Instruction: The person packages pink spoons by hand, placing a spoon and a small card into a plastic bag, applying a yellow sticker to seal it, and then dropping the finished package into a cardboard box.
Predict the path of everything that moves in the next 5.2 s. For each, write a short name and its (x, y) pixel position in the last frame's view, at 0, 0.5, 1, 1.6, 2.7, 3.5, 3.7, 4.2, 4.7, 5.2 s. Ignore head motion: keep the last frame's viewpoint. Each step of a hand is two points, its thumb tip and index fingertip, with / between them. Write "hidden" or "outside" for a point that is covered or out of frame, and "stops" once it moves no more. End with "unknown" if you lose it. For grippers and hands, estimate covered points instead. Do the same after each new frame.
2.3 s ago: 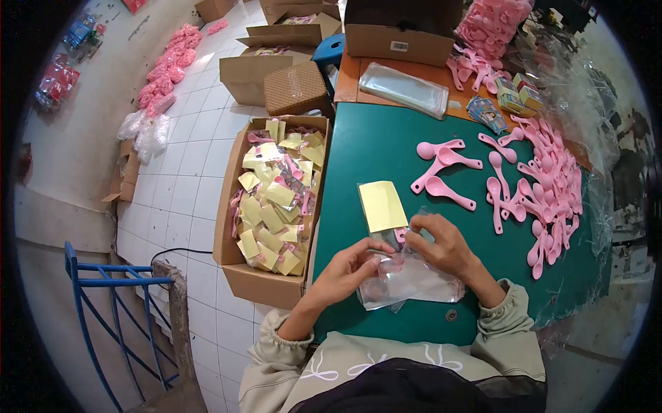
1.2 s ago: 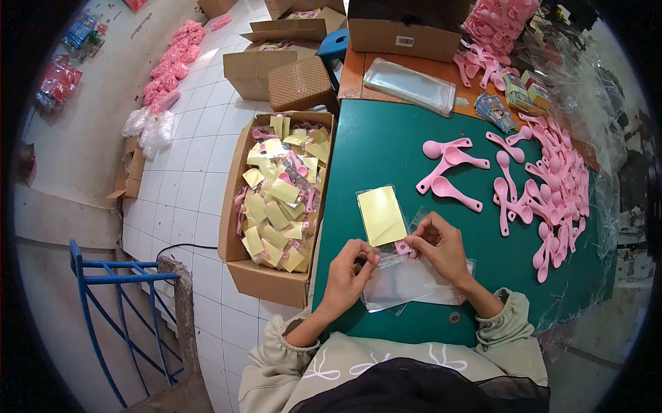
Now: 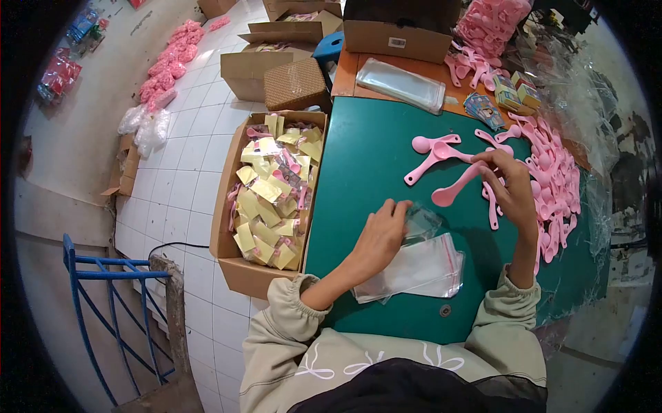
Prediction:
pink plastic spoon: (458, 184) (443, 207) (452, 196) (455, 207) (442, 202) (442, 199) (439, 202) (442, 203) (431, 215) (400, 232)
clear plastic bag: (417, 227) (412, 226) (418, 225) (421, 227) (411, 220) (415, 223) (415, 225) (418, 226) (420, 228) (409, 214)
left hand: (408, 230)/(408, 205) (406, 218)/(399, 211) (408, 225)/(409, 196) (409, 219)/(407, 210) (397, 207)/(393, 203) (407, 210)/(402, 186) (407, 210)/(406, 191) (407, 204)/(408, 187) (417, 220)/(423, 199) (408, 201)/(423, 207)
right hand: (482, 167)/(477, 160) (460, 194)/(462, 186) (472, 186)/(474, 179) (463, 182)/(468, 174) (449, 182)/(456, 175) (466, 175)/(476, 169) (461, 181)/(473, 174) (471, 179)/(481, 175) (448, 192)/(458, 184) (474, 215)/(425, 196)

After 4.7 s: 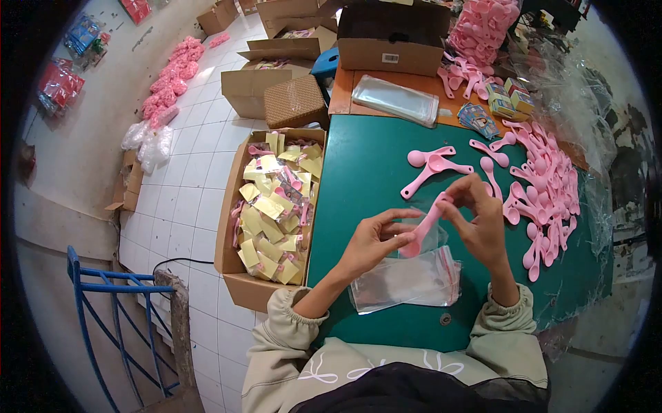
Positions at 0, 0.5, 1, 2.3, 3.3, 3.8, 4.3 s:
pink plastic spoon: (424, 227) (395, 246) (374, 243) (391, 269) (390, 238) (389, 225) (385, 236)
clear plastic bag: (416, 240) (403, 227) (385, 222) (408, 258) (379, 228) (376, 226) (374, 235)
picture card with yellow back: hidden hidden (485, 117) (419, 249) (375, 217) (373, 215) (372, 226)
left hand: (412, 233)/(417, 212) (401, 214)/(417, 220) (376, 212)/(394, 212) (399, 258)/(400, 226) (368, 247)/(361, 223) (373, 275)/(365, 240) (372, 274)/(361, 237)
right hand: (440, 204)/(449, 196) (462, 225)/(416, 209) (494, 121)/(500, 113) (429, 253)/(430, 243) (408, 264)/(403, 238) (391, 280)/(391, 271) (382, 297)/(381, 289)

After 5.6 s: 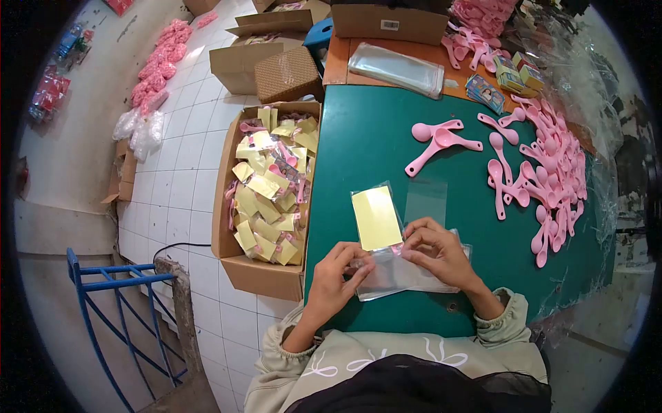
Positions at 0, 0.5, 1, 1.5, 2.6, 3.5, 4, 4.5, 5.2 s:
pink plastic spoon: (390, 229) (388, 225) (371, 231) hidden hidden hidden hidden hidden hidden
clear plastic bag: (378, 221) (373, 219) (359, 221) hidden hidden hidden hidden hidden hidden
picture card with yellow back: (376, 218) (372, 215) (358, 217) hidden hidden hidden hidden hidden hidden
pink plastic spoon: (457, 140) (457, 140) (457, 140) (463, 150) (454, 156) (425, 189) (387, 219) (380, 224) (401, 244)
clear plastic bag: (425, 204) (425, 204) (425, 204) (425, 204) (415, 208) (419, 204) (402, 191) (401, 200) (414, 240)
picture card with yellow back: hidden hidden hidden hidden hidden hidden (485, 92) (492, 93) (435, 227)
pink plastic spoon: (425, 155) (425, 155) (425, 155) (434, 159) (477, 169) stops
left hand: (369, 266)/(366, 258) (367, 256)/(354, 243) (346, 259)/(342, 230) (370, 225)/(356, 200) (413, 197)/(402, 174) (409, 192)/(417, 187) (392, 182)/(409, 185) (391, 187)/(405, 189) (422, 226)/(426, 203)
right hand: (407, 257)/(404, 249) (403, 238)/(408, 232) (434, 201)/(423, 181) (442, 164)/(426, 148) (476, 136)/(483, 123) (443, 169)/(452, 158) (494, 87)/(497, 85) (512, 92)/(512, 84) (435, 227)/(439, 209)

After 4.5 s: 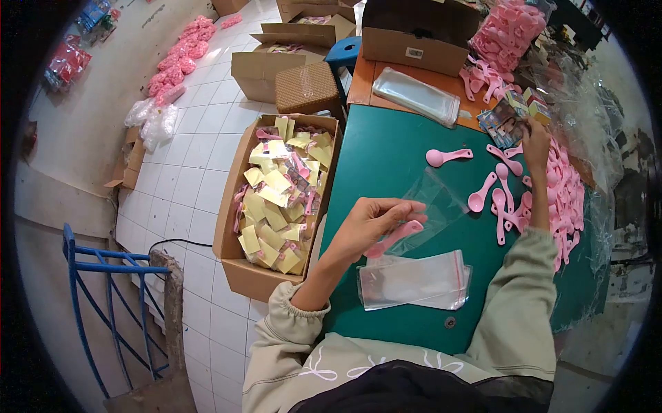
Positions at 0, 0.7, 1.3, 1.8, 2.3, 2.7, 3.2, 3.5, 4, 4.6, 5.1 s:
pink plastic spoon: (392, 239) (411, 265) (400, 251) (416, 234) (413, 226) (410, 220) (408, 214) (410, 212) (410, 213) (418, 214) (414, 222)
clear plastic bag: (416, 217) (423, 253) (415, 239) (426, 227) (401, 206) (401, 204) (398, 213) (400, 213) (399, 214) (407, 217) (401, 217)
picture card with yellow back: (502, 126) (444, 244) (415, 233) (419, 222) (400, 191) (400, 191) (398, 199) (398, 199) (398, 200) (404, 206) (400, 212)
left hand: (408, 204)/(419, 208) (432, 242)/(436, 222) (384, 250)/(378, 199) (380, 228)/(361, 185) (382, 244)/(381, 215) (381, 240)/(380, 214) (384, 242)/(387, 219) (386, 243)/(396, 236) (385, 243)/(394, 235) (388, 248)/(402, 240) (389, 252)/(385, 245)
right hand: (520, 127)/(521, 119) (444, 243)/(449, 227) (435, 237)/(453, 231) (443, 224)/(445, 215) (409, 257)/(408, 243) (398, 258)/(400, 250) (505, 272)/(508, 256) (551, 171)/(554, 161) (435, 275)/(432, 271) (427, 257)/(432, 227) (420, 251)/(421, 247)

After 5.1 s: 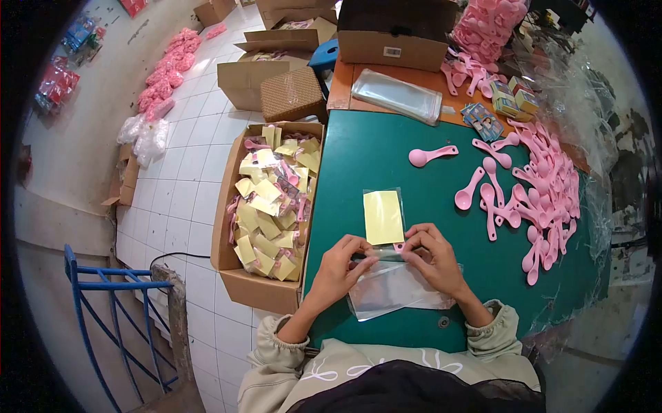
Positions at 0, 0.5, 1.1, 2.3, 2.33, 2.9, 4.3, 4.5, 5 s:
pink plastic spoon: (469, 190) (469, 190) (469, 190) (487, 170) (485, 175) (449, 220) (366, 264) (365, 262) (363, 268)
clear plastic bag: (399, 289) (399, 289) (399, 289) (405, 283) (405, 283) (402, 266) (387, 233) (389, 234) (387, 242)
picture card with yellow back: hidden hidden hidden hidden hidden hidden (481, 121) (485, 119) (461, 147)
left hand: (373, 258)/(370, 250) (372, 242)/(362, 236) (364, 251)/(358, 221) (412, 260)/(409, 252) (412, 260)/(409, 252) (407, 245)/(400, 233) (368, 221)/(394, 221) (373, 221)/(396, 222) (378, 224)/(396, 226)
right hand: (405, 254)/(407, 250) (406, 237)/(410, 237) (418, 231)/(415, 213) (502, 176)/(498, 164) (500, 180)/(497, 168) (471, 201)/(477, 192) (491, 128)/(495, 121) (495, 128)/(500, 115) (483, 157)/(476, 136)

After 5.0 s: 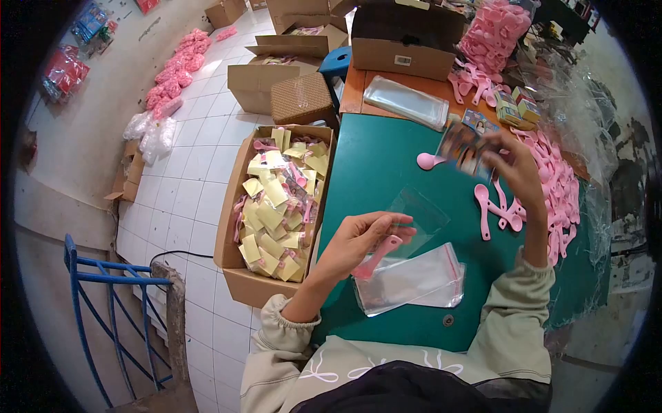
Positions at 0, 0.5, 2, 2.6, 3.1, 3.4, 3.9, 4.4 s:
pink plastic spoon: (375, 258) (382, 268) (415, 265) (396, 238) (396, 241) (394, 251) stops
clear plastic bag: (399, 233) (410, 254) (423, 251) (385, 242) (385, 245) (383, 250) stops
picture card with yellow back: (468, 149) (438, 242) (413, 245) (383, 229) (383, 232) stops
left hand: (391, 216)/(407, 220) (403, 236)/(413, 243) (377, 262)/(380, 225) (377, 290)/(368, 254) (374, 295)/(368, 259) (379, 288)/(369, 251) (372, 288)/(383, 278) (369, 291)/(380, 283)
right hand: (487, 158)/(481, 139) (455, 231)/(448, 214) (436, 248)/(447, 247) (404, 296)/(399, 282) (394, 304)/(394, 295) (389, 313)/(388, 304) (560, 184)/(563, 174) (404, 279)/(405, 269)

